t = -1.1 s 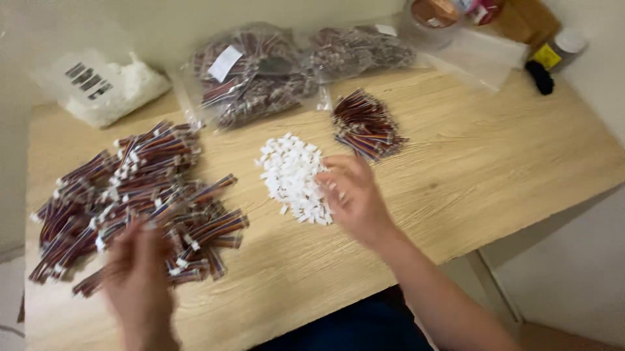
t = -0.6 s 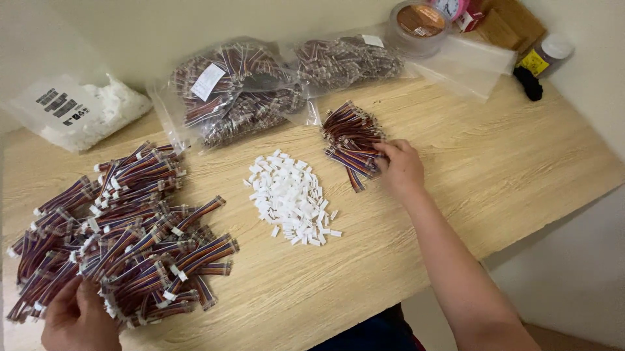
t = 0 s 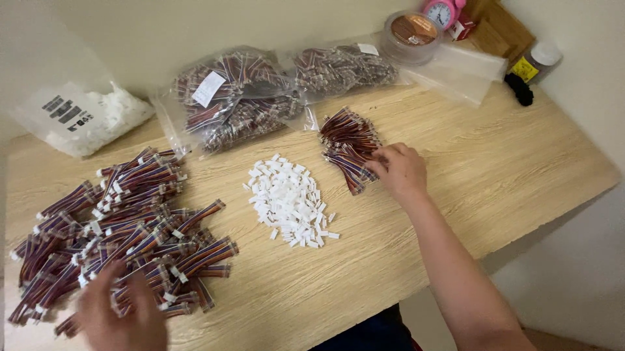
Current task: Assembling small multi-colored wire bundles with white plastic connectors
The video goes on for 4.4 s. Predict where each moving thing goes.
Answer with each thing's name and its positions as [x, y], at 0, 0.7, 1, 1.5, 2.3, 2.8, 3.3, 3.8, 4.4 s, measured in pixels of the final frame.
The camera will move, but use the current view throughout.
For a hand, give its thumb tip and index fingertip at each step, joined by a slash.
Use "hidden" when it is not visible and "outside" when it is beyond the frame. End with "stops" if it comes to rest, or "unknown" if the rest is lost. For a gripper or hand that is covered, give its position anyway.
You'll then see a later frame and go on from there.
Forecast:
multi-colored wire bundle: [369, 168] [311, 209] [306, 242] [298, 258] [300, 259] [301, 259] [298, 256] [302, 247] [303, 263]
left hand: [143, 274]/[119, 264] [313, 230]/[303, 213] [296, 245]/[296, 237] [299, 262]/[304, 252] [297, 261]/[305, 252] [298, 261]/[305, 262] [296, 263]/[307, 268] [286, 263]/[293, 266] [289, 271]/[292, 271]
right hand: [366, 163]/[373, 156] [335, 214]/[332, 200] [322, 234]/[314, 225] [303, 244]/[299, 237] [304, 243]/[299, 241] [304, 247]/[299, 245] [304, 240]/[301, 238] [321, 226]/[317, 227] [311, 250]/[322, 257]

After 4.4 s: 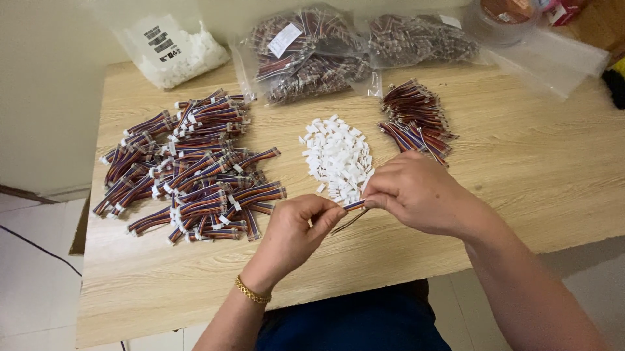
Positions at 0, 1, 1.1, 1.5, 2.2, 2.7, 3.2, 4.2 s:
multi-colored wire bundle: [353, 208] [350, 210] [348, 211] [344, 205] [345, 199] stops
left hand: [339, 211]/[341, 213] [341, 212]/[339, 215] [340, 211]/[339, 212] [342, 209]/[340, 204] [343, 194]/[343, 192] [338, 195]/[341, 195] [337, 197]/[340, 197] [334, 193]/[336, 190]
right hand: [363, 196]/[371, 206] [352, 205]/[357, 211] [351, 205]/[357, 213] [352, 202]/[357, 210] [349, 200]/[348, 207] stops

